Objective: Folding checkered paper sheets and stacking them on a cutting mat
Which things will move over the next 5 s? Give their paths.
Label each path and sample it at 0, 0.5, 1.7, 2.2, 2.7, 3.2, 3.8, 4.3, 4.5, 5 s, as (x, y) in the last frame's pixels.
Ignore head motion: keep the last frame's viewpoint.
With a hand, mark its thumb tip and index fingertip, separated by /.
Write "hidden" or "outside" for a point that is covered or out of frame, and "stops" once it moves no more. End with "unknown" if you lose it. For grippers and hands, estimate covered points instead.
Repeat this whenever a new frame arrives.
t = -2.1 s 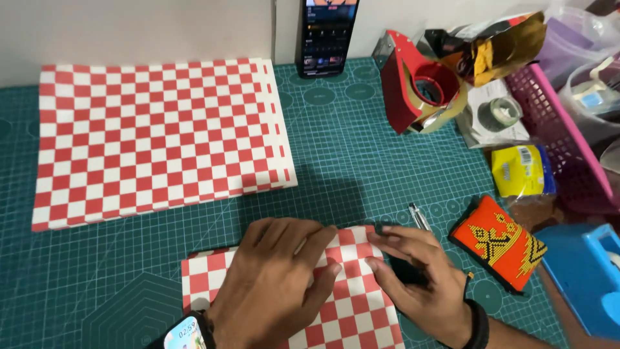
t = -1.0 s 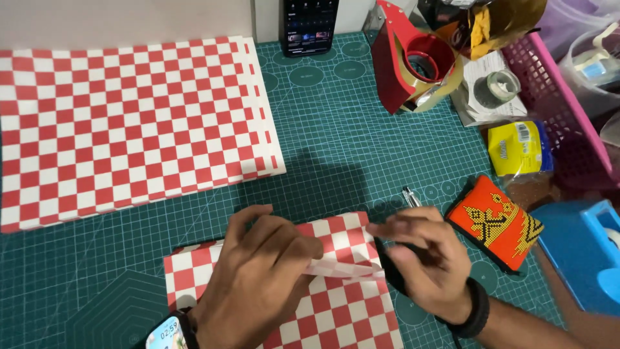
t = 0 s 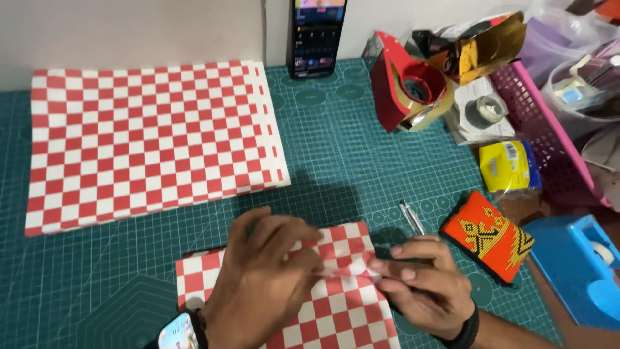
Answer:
left hand: (318, 262)/(313, 266) (299, 259)/(304, 270) (307, 258)/(315, 271) (310, 258)/(317, 269) (308, 257)/(317, 271) (312, 255)/(316, 265) (298, 258)/(317, 263) (315, 259)/(317, 270) stops
right hand: (379, 276)/(404, 272) (367, 265)/(393, 247) (368, 246)/(388, 234) (371, 265)/(399, 240) (372, 267)/(401, 256) (366, 246)/(385, 233) (365, 247)/(385, 232) (370, 268)/(401, 246) (370, 261)/(398, 247) (366, 276)/(392, 262)

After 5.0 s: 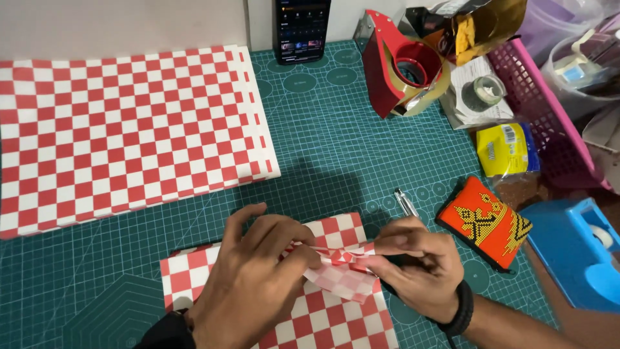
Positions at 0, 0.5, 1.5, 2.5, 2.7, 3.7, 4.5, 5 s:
left hand: (307, 252)/(310, 264) (301, 248)/(313, 259) (295, 254)/(316, 254) (295, 251)/(313, 266) (285, 258)/(308, 261) (303, 252)/(309, 262) stops
right hand: (360, 268)/(386, 253) (361, 242)/(378, 223) (359, 243)/(382, 224) (368, 238)/(385, 225) (362, 236)/(384, 223) (360, 244)/(377, 231) (375, 258)/(396, 249) (361, 247)/(380, 236)

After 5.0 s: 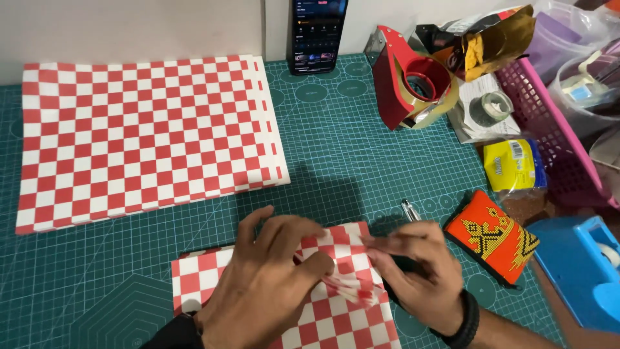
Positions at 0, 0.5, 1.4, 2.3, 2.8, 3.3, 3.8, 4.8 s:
left hand: (307, 261)/(314, 269) (316, 262)/(316, 271) (314, 258)/(317, 271) (304, 261)/(316, 276) (306, 257)/(323, 268) (325, 265)/(327, 280) (321, 261)/(326, 273) (323, 265)/(321, 270)
right hand: (368, 255)/(388, 245) (370, 244)/(384, 233) (362, 279)/(399, 264) (365, 251)/(385, 243) (364, 250)/(388, 241) (368, 248)/(387, 236) (378, 270)/(404, 259) (372, 270)/(394, 263)

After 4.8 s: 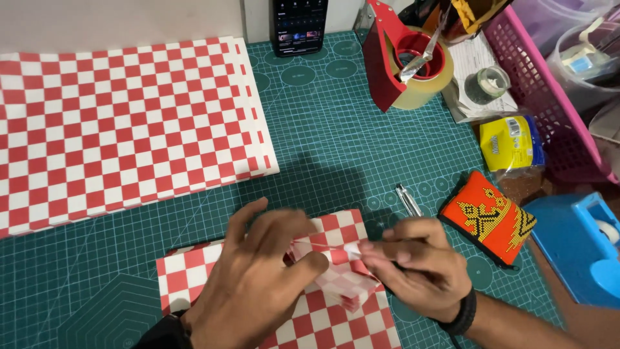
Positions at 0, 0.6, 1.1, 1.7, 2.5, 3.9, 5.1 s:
left hand: (315, 256)/(313, 262) (322, 266)/(310, 261) (290, 251)/(309, 262) (294, 253)/(309, 262) (309, 255)/(310, 265) stops
right hand: (366, 258)/(388, 250) (366, 254)/(377, 245) (361, 236)/(380, 229) (361, 234)/(379, 227) (372, 252)/(389, 252) (360, 253)/(379, 243) (372, 253)/(376, 246)

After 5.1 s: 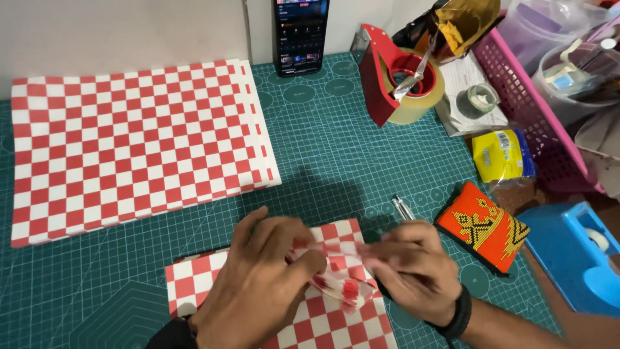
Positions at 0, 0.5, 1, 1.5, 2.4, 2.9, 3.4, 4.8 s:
left hand: (312, 264)/(313, 266) (315, 267)/(315, 261) (305, 259)/(309, 265) (307, 262)/(315, 267) (300, 262)/(312, 264) (302, 259)/(313, 271) (300, 257)/(310, 263) (290, 265)/(312, 266)
right hand: (370, 259)/(373, 252) (367, 264)/(390, 261) (368, 265)/(387, 258) (374, 258)/(387, 249) (375, 253)/(385, 247) (366, 246)/(378, 234) (371, 252)/(390, 243) (361, 244)/(389, 230)

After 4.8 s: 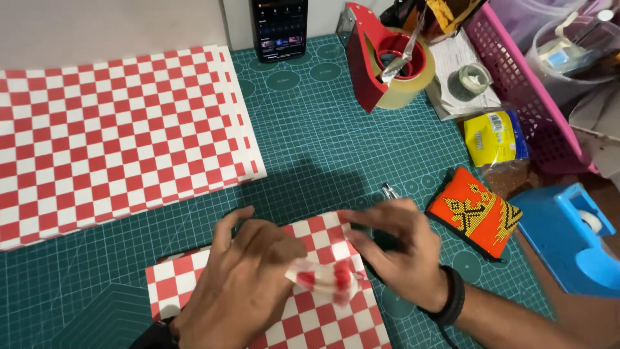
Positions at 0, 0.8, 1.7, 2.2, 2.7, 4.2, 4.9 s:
left hand: (277, 261)/(299, 261) (289, 261)/(296, 258) (297, 260)/(296, 265) (285, 258)/(294, 266) (284, 257)/(298, 254) (283, 255)/(301, 259) (290, 255)/(297, 265)
right hand: (349, 236)/(377, 221) (355, 247)/(374, 235) (348, 243)/(368, 232) (343, 240)/(364, 227) (344, 235)/(362, 222) (354, 233)/(365, 223) (343, 234)/(358, 226)

